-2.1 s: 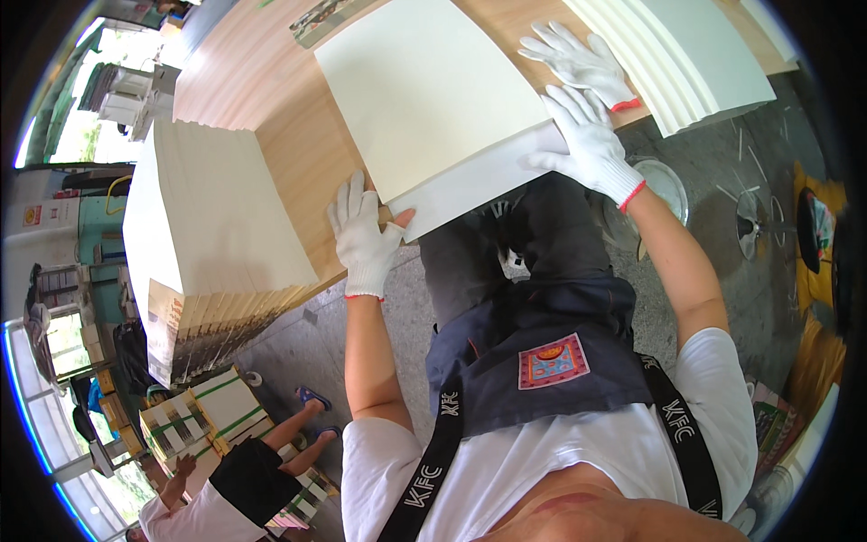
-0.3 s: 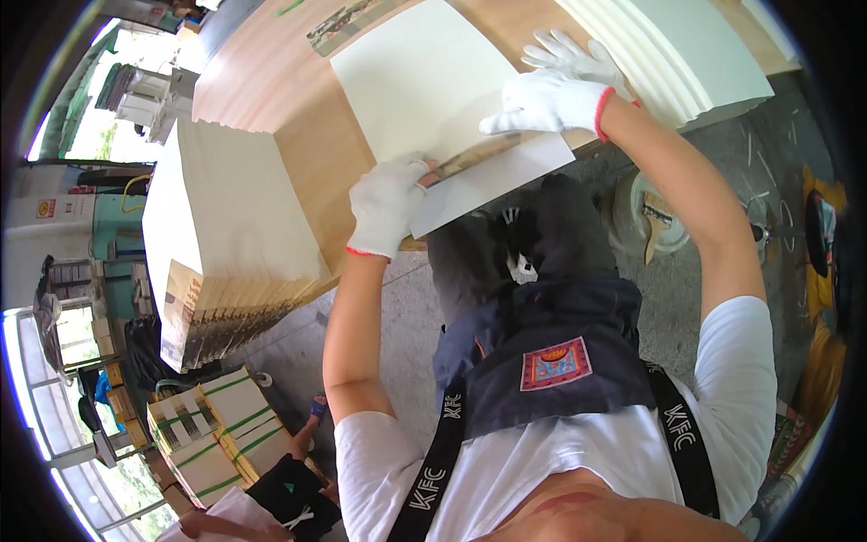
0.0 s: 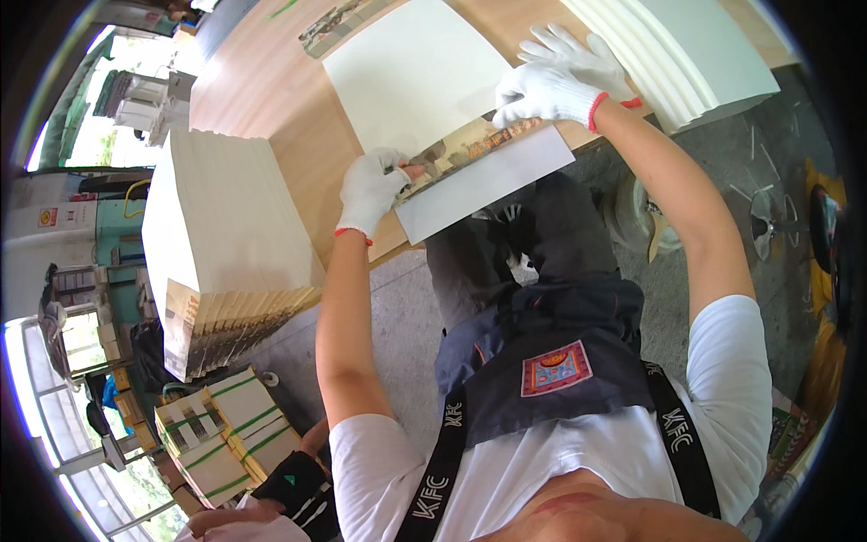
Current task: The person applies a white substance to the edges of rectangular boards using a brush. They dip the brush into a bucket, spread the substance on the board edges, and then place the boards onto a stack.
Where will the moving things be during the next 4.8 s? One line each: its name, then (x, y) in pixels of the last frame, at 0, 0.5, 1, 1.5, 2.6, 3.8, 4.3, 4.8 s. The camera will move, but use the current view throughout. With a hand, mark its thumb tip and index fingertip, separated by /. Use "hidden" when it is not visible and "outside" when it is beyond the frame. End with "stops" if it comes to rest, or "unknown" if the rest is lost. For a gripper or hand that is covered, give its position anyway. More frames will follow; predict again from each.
white paper bundle with printed flap: (423, 92) (426, 89) (421, 77) (414, 75) (441, 78) (411, 81) (435, 80) (413, 82)
spare white glove with red cuff: (583, 61) (583, 61) (583, 61) (522, 119) (381, 211) (591, 75) stops
left hand: (419, 170)/(404, 172) (418, 175)/(398, 165) (418, 165)/(488, 131) (414, 164)/(483, 132) (476, 156)/(475, 122) (463, 155)/(483, 130) (399, 180)/(408, 173) (361, 152)/(372, 145)
right hand: (501, 124)/(513, 117) (497, 124)/(504, 115) (496, 116)/(503, 109) (550, 119)/(536, 103) (424, 207)/(427, 197) (540, 106)/(530, 85) (545, 95)/(537, 60) (471, 43)/(462, 63)

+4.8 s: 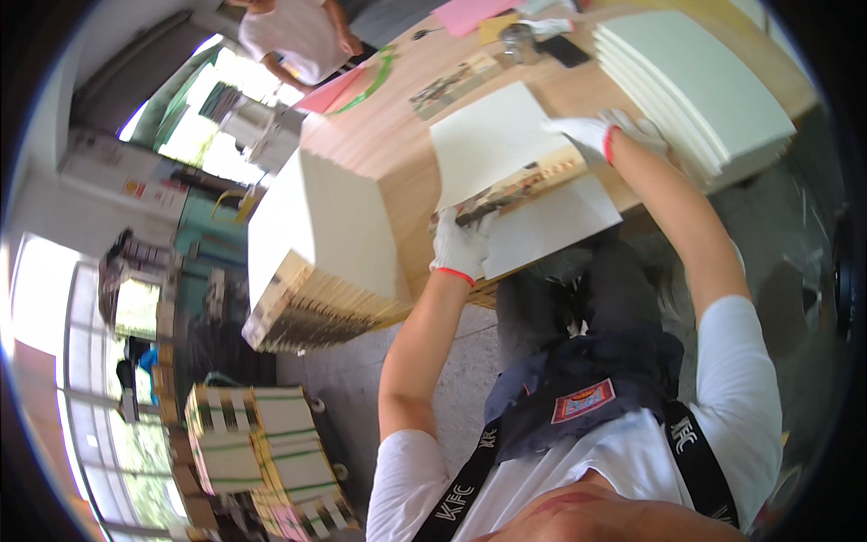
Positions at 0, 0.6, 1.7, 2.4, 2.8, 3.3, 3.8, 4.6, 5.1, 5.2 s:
white paper bundle with printed flap: (501, 152) (296, 204) (276, 221) (276, 221) (276, 221) (276, 221) (276, 221) hidden hidden hidden
white paper bundle with printed flap: (704, 79) (704, 79) (704, 79) (704, 79) (742, 95) (721, 76) (675, 92) (516, 163) stops
left hand: (456, 203)/(465, 199) (251, 313)/(251, 294) (261, 293)/(224, 283) (675, 161)/(692, 141) (676, 141)/(687, 128) (671, 80)/(674, 84) (563, 76)/(569, 76) (468, 214)/(449, 208) (493, 263)/(470, 243) (493, 263)/(469, 241)
right hand: (546, 123)/(540, 140) (369, 143)/(362, 127) (350, 201)/(363, 176) (613, 244)/(611, 250) (648, 236)/(638, 240) (734, 174)/(726, 148) (738, 94)/(716, 77) (587, 164)/(594, 157) (596, 219)/(608, 169) (599, 216)/(605, 169)

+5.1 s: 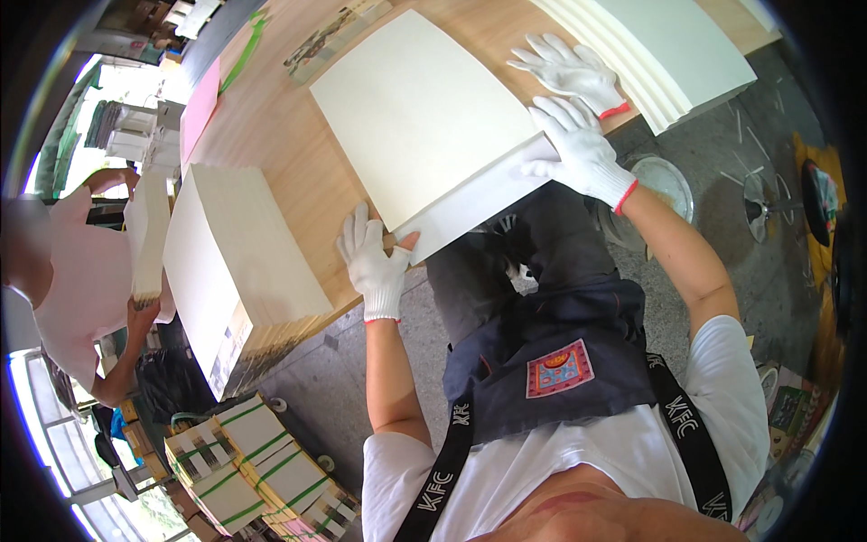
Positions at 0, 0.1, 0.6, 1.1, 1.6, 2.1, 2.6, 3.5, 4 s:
white paper bundle with printed flap: (420, 115) (417, 116) (416, 117) (416, 115) (415, 115) (419, 110) (410, 102) (415, 86) (394, 89)
spare white glove with red cuff: (573, 73) (573, 73) (573, 73) (573, 73) (573, 73) (573, 73) (573, 73) (573, 73) (497, 146)
left hand: (413, 237)/(380, 220) (413, 237)/(379, 218) (415, 236)/(377, 213) (413, 233)/(375, 211) (412, 232)/(373, 204) (432, 233)/(413, 188) (408, 187)/(398, 185) (411, 186)/(483, 143) (411, 184)/(473, 139)
right hand: (530, 167)/(537, 106) (532, 163)/(533, 106) (529, 161)/(531, 103) (530, 162)/(530, 105) (526, 162)/(537, 100) (522, 151)/(525, 101) (486, 146)/(512, 129) (502, 98)/(501, 85) (529, 146)/(514, 139)

